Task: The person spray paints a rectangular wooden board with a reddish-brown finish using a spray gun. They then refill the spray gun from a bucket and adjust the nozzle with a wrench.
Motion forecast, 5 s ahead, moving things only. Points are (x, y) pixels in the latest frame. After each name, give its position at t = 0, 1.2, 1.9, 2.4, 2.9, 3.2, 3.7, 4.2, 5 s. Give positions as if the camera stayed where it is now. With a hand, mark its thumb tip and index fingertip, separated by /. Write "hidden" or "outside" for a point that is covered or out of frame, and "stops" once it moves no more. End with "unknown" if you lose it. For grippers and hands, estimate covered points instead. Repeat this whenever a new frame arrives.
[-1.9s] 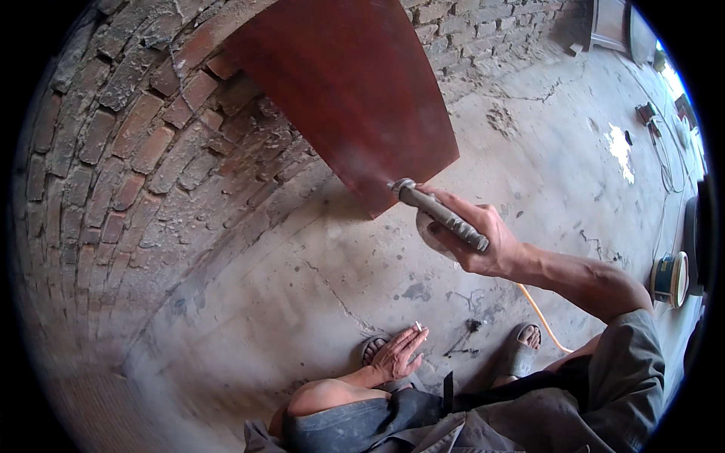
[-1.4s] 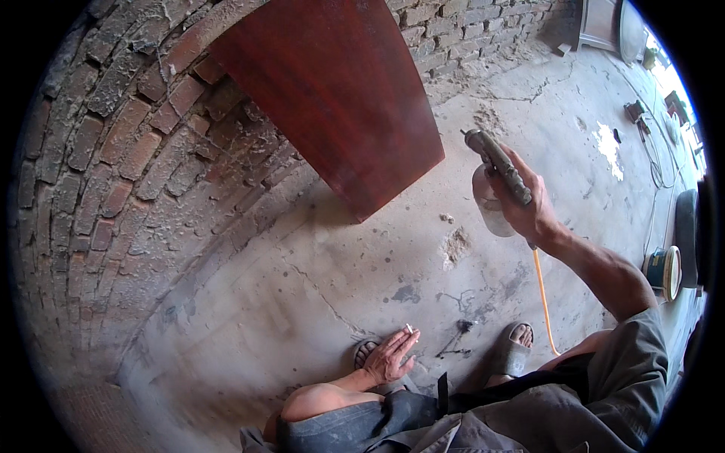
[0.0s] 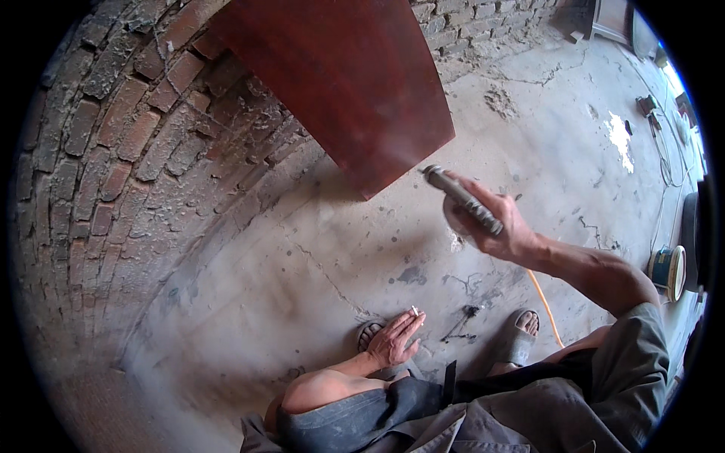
metal spray gun: (462, 198) (449, 214) (503, 169) (488, 185) (528, 126) (536, 105) (516, 134) outside outside
aluminium spray gun paint cup: (457, 217) (463, 264) (503, 227) (494, 244) (508, 190) (499, 167) (499, 208) (491, 88) (495, 57)
orange air hose: (546, 306) (525, 318) (544, 306) (541, 312) (555, 289) (550, 284) (550, 304) (577, 254) (592, 244)
right hand: (459, 215)/(450, 175) (443, 227)/(433, 202) (493, 177)/(492, 170) (479, 193)/(475, 185) (511, 134)/(507, 135) (518, 121)/(512, 123) (500, 145)/(497, 150) (515, 2)/(512, 34) outside

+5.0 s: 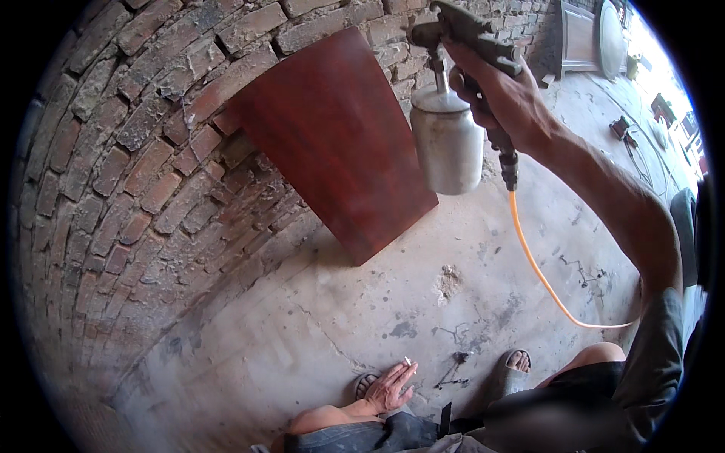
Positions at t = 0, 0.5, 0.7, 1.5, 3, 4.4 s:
metal spray gun: (470, 36) (423, 50) (354, 69) (425, 100) (466, 161) (416, 253)
aluminium spray gun paint cup: (447, 143) (409, 161) (357, 183) (411, 184) (451, 214) (411, 273)
orange air hose: (539, 275) (514, 295) (495, 303) (500, 309) (508, 321) (511, 341)
right hand: (449, 45)/(448, 67) (408, 67)/(420, 96) (341, 106)/(338, 106) (406, 131)/(403, 110) (454, 180)/(450, 147) (419, 269)/(403, 228)

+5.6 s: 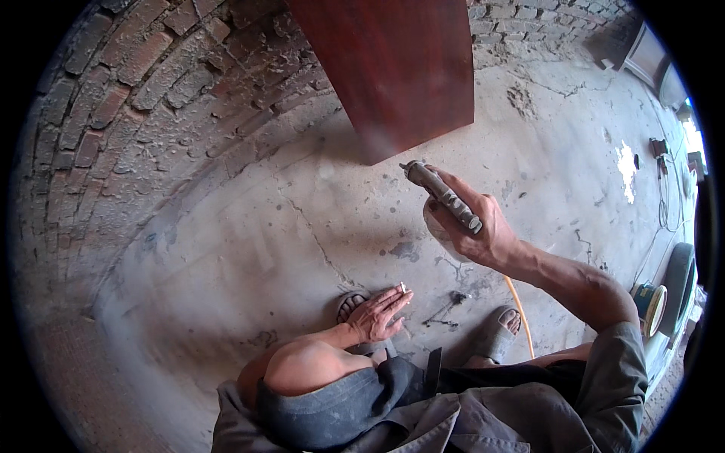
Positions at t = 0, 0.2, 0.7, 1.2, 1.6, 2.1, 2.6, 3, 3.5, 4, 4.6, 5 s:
metal spray gun: (442, 194) (456, 177) (462, 189) (535, 86) (520, 147) (618, 177) hidden hidden hidden hidden hidden hidden
aluminium spray gun paint cup: (442, 230) (451, 225) (459, 234) (490, 133) (513, 204) (592, 207) hidden hidden hidden hidden hidden hidden
orange air hose: (522, 315) (519, 312) (525, 313) (538, 276) (552, 288) (619, 331) hidden hidden hidden hidden hidden hidden
cigarette: (402, 288) (401, 288) (399, 289) (398, 290) (388, 280) (466, 283) hidden hidden hidden hidden hidden hidden
right hand: (436, 210)/(431, 168) (449, 196)/(445, 157) (456, 205)/(450, 173) (511, 109)/(508, 83) (513, 157)/(509, 148) (614, 187)/(608, 168) unknown

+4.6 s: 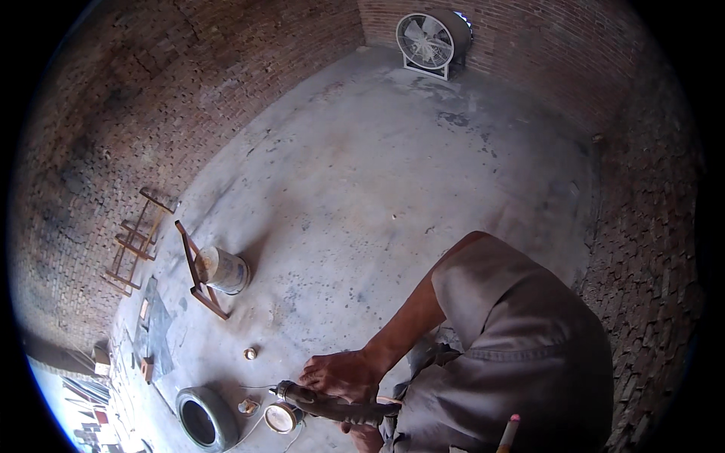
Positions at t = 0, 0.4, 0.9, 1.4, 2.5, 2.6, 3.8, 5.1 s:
metal spray gun: (326, 405) (345, 407) (320, 398) (366, 420) outside outside (323, 431) outside
aluminium spray gun paint cup: hidden hidden hidden (363, 413) outside outside outside outside
orange air hose: hidden hidden hidden outside outside outside (332, 415) (335, 443)
left hand: (317, 383)/(337, 368) (312, 361)/(335, 351) (318, 361)/(339, 352) (337, 412)/(353, 400) outside outside outside outside
right hand: (349, 427)/(314, 397) (352, 421)/(317, 409) (348, 414)/(306, 403) (365, 441)/(321, 420) outside outside (316, 428)/(307, 437) outside/(318, 447)

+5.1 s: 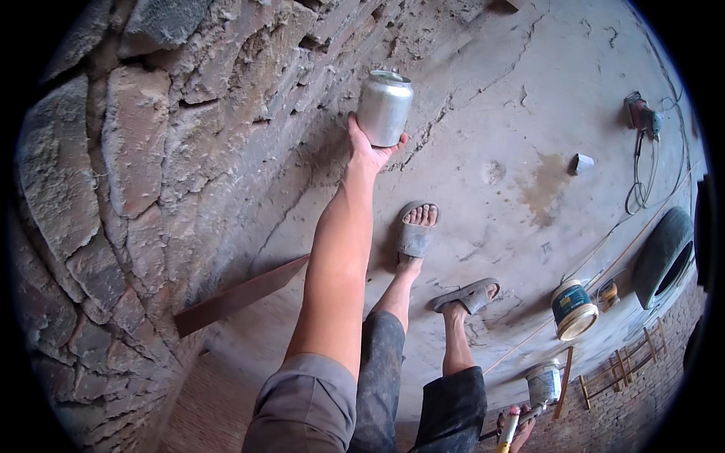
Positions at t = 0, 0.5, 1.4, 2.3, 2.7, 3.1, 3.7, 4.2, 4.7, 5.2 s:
metal spray gun: (523, 419) (531, 412) (550, 403) (547, 409) (535, 411) (537, 414) (522, 412) (504, 414) (490, 420) (560, 417)
aluminium spray gun paint cup: (384, 109) (338, 151) (339, 180) (344, 150) (353, 119) (318, 177) (307, 188) (296, 188) (308, 231) (611, 329)
orange air hose: (521, 344) (518, 340) (519, 338) (519, 341) (517, 342) (516, 346) (503, 364) (492, 379) (639, 282) (680, 311)
left hand: (351, 114)/(381, 111) (313, 162)/(338, 154) (322, 194)/(344, 179) (316, 164)/(342, 154) (323, 134)/(351, 124) (288, 189)/(307, 191) (285, 190)/(271, 214) (278, 189)/(247, 210) (277, 230)/(289, 230) (631, 322)/(614, 319)
right hand: (507, 417)/(525, 405) (511, 414)/(534, 401) (534, 402)/(553, 389) (521, 411)/(545, 397) (513, 412)/(537, 400) (515, 414)/(539, 400) (506, 411)/(527, 402) (494, 412)/(513, 405) (487, 425)/(506, 417) (554, 425)/(567, 420)

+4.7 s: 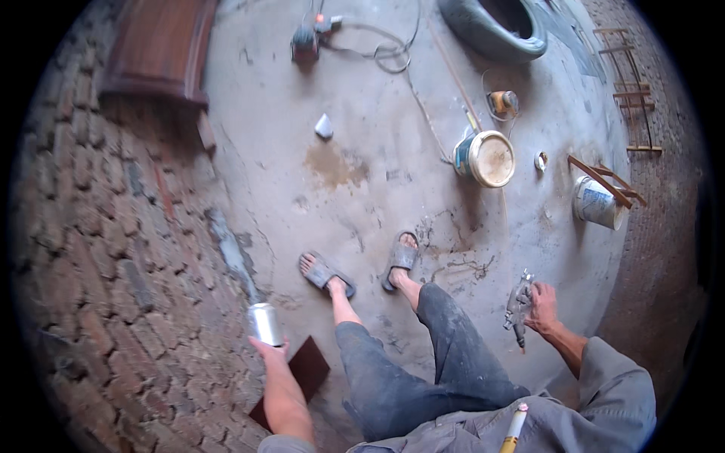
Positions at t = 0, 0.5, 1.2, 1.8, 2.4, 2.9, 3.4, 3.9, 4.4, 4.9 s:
metal spray gun: (520, 306) (566, 226) (571, 138) outside outside hidden hidden hidden hidden hidden
aluminium spray gun paint cup: (265, 325) (319, 202) outside hidden hidden hidden hidden hidden hidden hidden
orange air hose: (453, 74) (469, 13) outside outside hidden hidden hidden hidden hidden hidden
left hand: (246, 335)/(262, 333) (275, 206)/(311, 198) outside unknown
right hand: (524, 311)/(531, 287) (578, 236)/(582, 215) (584, 158)/(587, 139) outside outside unknown

